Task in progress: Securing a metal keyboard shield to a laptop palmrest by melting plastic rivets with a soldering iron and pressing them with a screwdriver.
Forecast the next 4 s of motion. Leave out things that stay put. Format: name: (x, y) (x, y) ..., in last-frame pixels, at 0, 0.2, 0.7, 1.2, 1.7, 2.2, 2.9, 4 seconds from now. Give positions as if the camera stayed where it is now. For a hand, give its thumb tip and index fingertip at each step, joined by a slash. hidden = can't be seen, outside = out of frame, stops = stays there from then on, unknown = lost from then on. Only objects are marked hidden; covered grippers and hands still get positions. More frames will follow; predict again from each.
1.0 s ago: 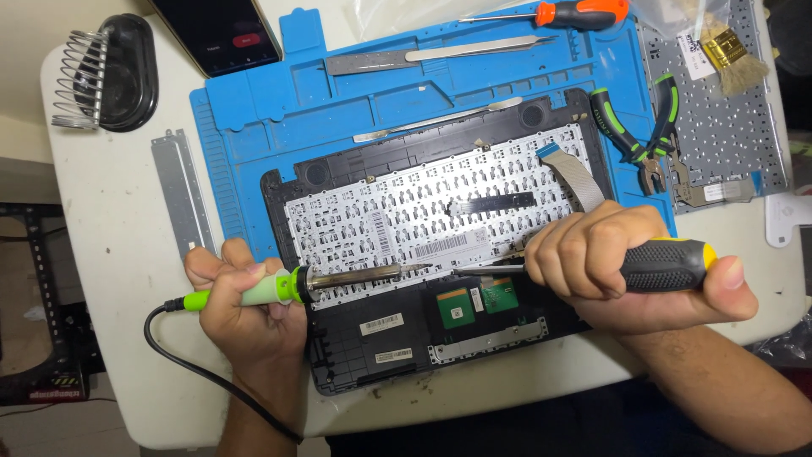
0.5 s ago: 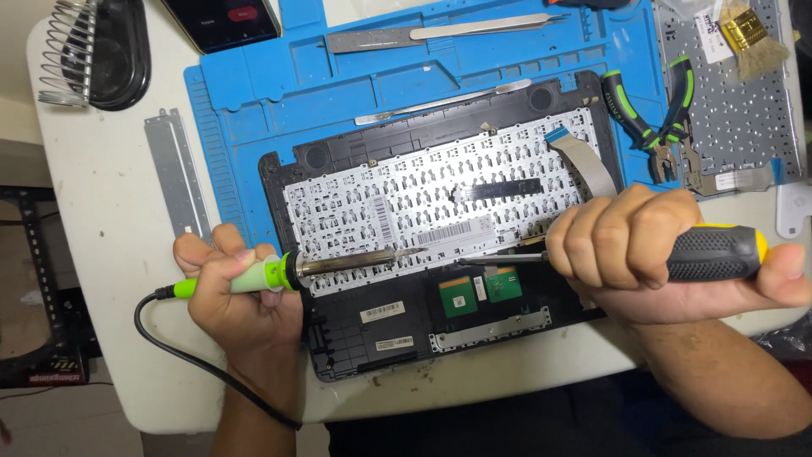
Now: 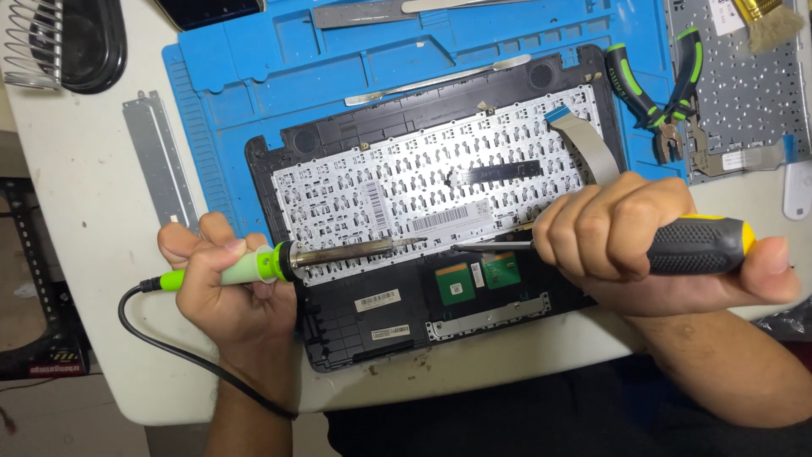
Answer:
green soldering iron: (280, 261) (309, 267) (324, 265) stops
left hand: (238, 249)/(210, 277) (263, 252)/(227, 277) (285, 247)/(252, 269) stops
right hand: (794, 265)/(637, 275) (783, 282)/(633, 282) (785, 269)/(633, 275) (788, 272)/(634, 272) (775, 272)/(633, 271) (764, 277)/(632, 263) (739, 264)/(633, 264) (733, 281)/(631, 259)

